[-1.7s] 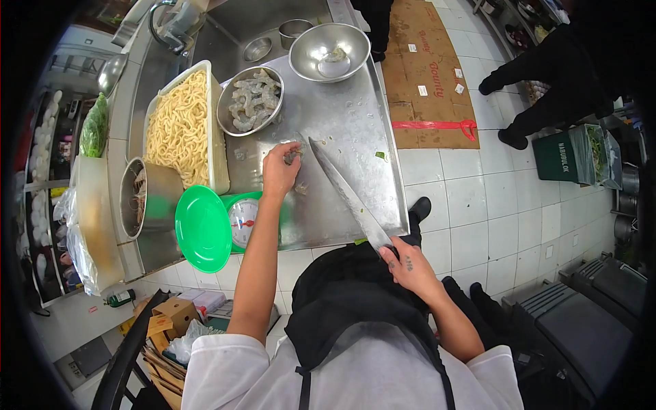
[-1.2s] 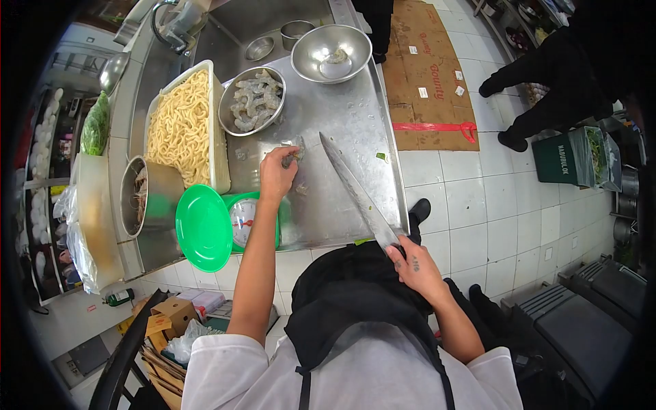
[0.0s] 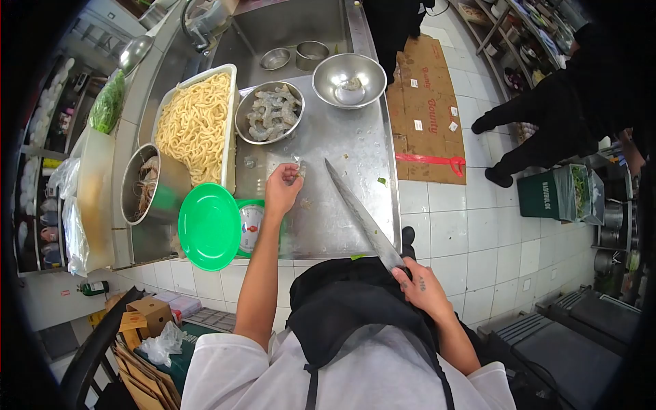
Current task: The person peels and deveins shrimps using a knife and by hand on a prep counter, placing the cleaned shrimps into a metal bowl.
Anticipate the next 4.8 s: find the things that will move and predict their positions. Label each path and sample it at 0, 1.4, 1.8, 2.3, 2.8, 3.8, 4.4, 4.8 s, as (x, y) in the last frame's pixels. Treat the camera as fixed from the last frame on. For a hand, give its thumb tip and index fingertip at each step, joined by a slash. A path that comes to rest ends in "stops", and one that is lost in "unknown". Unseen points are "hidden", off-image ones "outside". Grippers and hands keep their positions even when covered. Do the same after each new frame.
raw grey shrimp: (298, 171) (314, 172) (314, 174) (315, 172) stops
left hand: (305, 176)/(298, 163) (321, 170)/(319, 163) (321, 169)/(319, 162) (321, 171)/(319, 164) stops
right hand: (396, 267)/(403, 268) (397, 247)/(397, 253) (394, 252)/(393, 256) (401, 252)/(407, 253) (403, 251)/(409, 250) (403, 252)/(407, 252) (396, 250)/(399, 257) (396, 250)/(395, 255)

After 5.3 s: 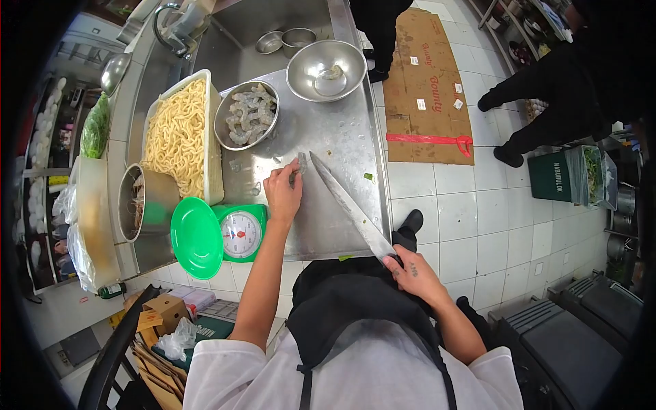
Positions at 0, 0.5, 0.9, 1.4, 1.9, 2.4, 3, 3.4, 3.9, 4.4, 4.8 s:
large chef's knife: (355, 212) (352, 214) (359, 210) (359, 212) (364, 214) (361, 205) (379, 203) (378, 202) (380, 202) (377, 201) (377, 193)
raw grey shrimp: (299, 169) (293, 169) (286, 166) (277, 143) (269, 120) (262, 99) (331, 74) stops
left hand: (299, 173)/(299, 158) (294, 171)/(293, 163) (287, 168)/(285, 161) (268, 138)/(265, 128) (254, 100)/(247, 88) (263, 96)/(264, 88) (334, 79)/(332, 72) (334, 70)/(331, 69) (337, 75)/(332, 72) (316, 32)/(315, 32) (253, 45)/(242, 42)
right hand: (387, 256)/(393, 256) (384, 257)/(391, 256) (391, 256)/(401, 258) (393, 257)/(401, 254) (400, 266)/(411, 262) (401, 259)/(411, 254) (417, 262)/(426, 255) (415, 257)/(423, 251) (416, 259)/(424, 253) (413, 256)/(423, 251) (414, 253)/(426, 247)

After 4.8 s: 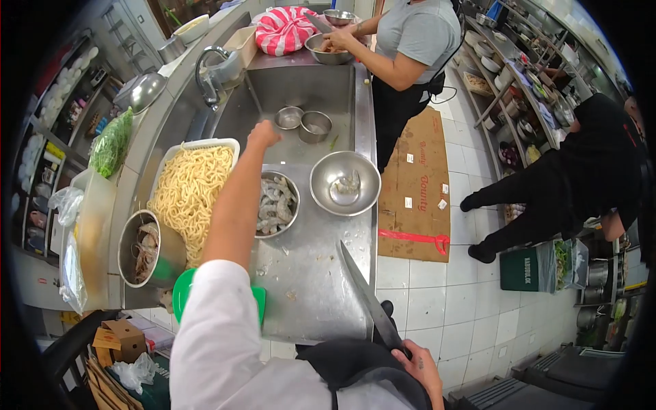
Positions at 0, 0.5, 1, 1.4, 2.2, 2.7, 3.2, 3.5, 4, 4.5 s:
large chef's knife: (370, 300) (368, 293) (363, 296) (368, 308) (370, 318) (367, 324) (364, 325) stops
raw grey shrimp: hidden hidden hidden (287, 187) (315, 287) (319, 290) (318, 289) stops
left hand: (284, 129)/(274, 122) (280, 149)/(272, 140) (276, 168)/(273, 162) (287, 194)/(288, 182) (311, 279)/(312, 269) (321, 291)/(322, 285) (320, 287)/(321, 283) stops
right hand: (394, 349)/(403, 345) (392, 345)/(402, 341) (392, 344)/(401, 339) (396, 355)/(404, 351) (392, 362)/(396, 364) (396, 350)/(395, 355) (387, 348)/(386, 353) stops

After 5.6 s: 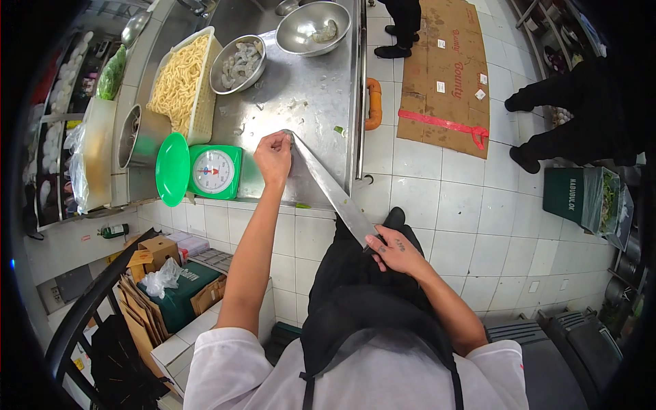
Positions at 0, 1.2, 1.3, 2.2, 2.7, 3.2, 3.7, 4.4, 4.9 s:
large chef's knife: (337, 196) (335, 196) (335, 196) (343, 196) (343, 193) (335, 187) (331, 184) (327, 182) (334, 178)
right hand: (369, 234)/(371, 242) (368, 240)/(380, 244) (368, 241)/(380, 243) (377, 244)/(387, 245) (376, 238)/(388, 240) (371, 233)/(382, 233) (367, 229)/(379, 230) (364, 228)/(376, 229) (368, 224)/(379, 223)

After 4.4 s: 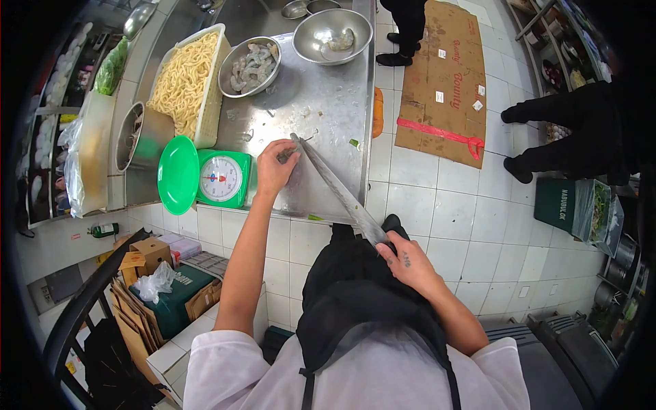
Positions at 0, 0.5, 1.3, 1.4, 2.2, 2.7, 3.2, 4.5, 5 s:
right hand: (380, 243)/(391, 243) (385, 239)/(394, 237) (373, 237)/(381, 242) (372, 237)/(381, 242) (375, 244)/(380, 252) (385, 242)/(392, 241) (376, 240)/(387, 243) (369, 239)/(378, 244) (371, 242)/(378, 249)

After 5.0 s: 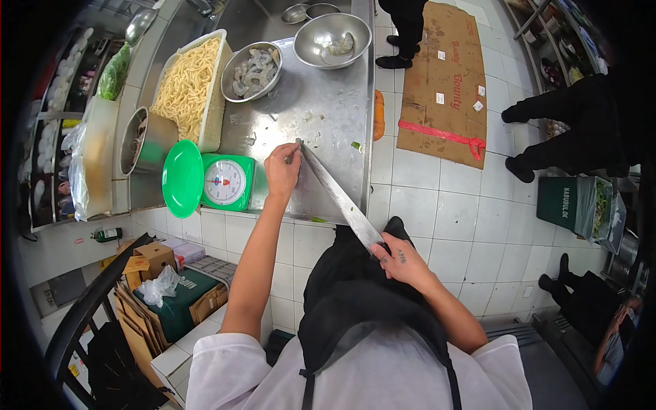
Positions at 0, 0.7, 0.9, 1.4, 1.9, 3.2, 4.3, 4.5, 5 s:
large chef's knife: (344, 202) (347, 198) (352, 197) (345, 201) (355, 199) (363, 191) (373, 166) stops
raw grey shrimp: (295, 150) (295, 150) (292, 149) (292, 148) (291, 149) (281, 79) (343, 43) stops
raw grey shrimp: hidden hidden hidden hidden hidden hidden (277, 55) (278, 56) (260, 73)
left hand: (299, 149)/(299, 141) (298, 152)/(295, 142) (295, 150)/(292, 142) (292, 147)/(290, 140) (295, 151)/(289, 138) (276, 79)/(272, 69) (283, 58)/(280, 51) (283, 59)/(279, 52) (265, 75)/(265, 59)
right hand: (374, 242)/(381, 249) (379, 240)/(388, 242) (382, 240)/(392, 242) (376, 242)/(386, 243) (390, 247)/(399, 246) (387, 241)/(389, 252) (391, 228)/(397, 240) (391, 228)/(395, 238) (395, 224)/(400, 233)

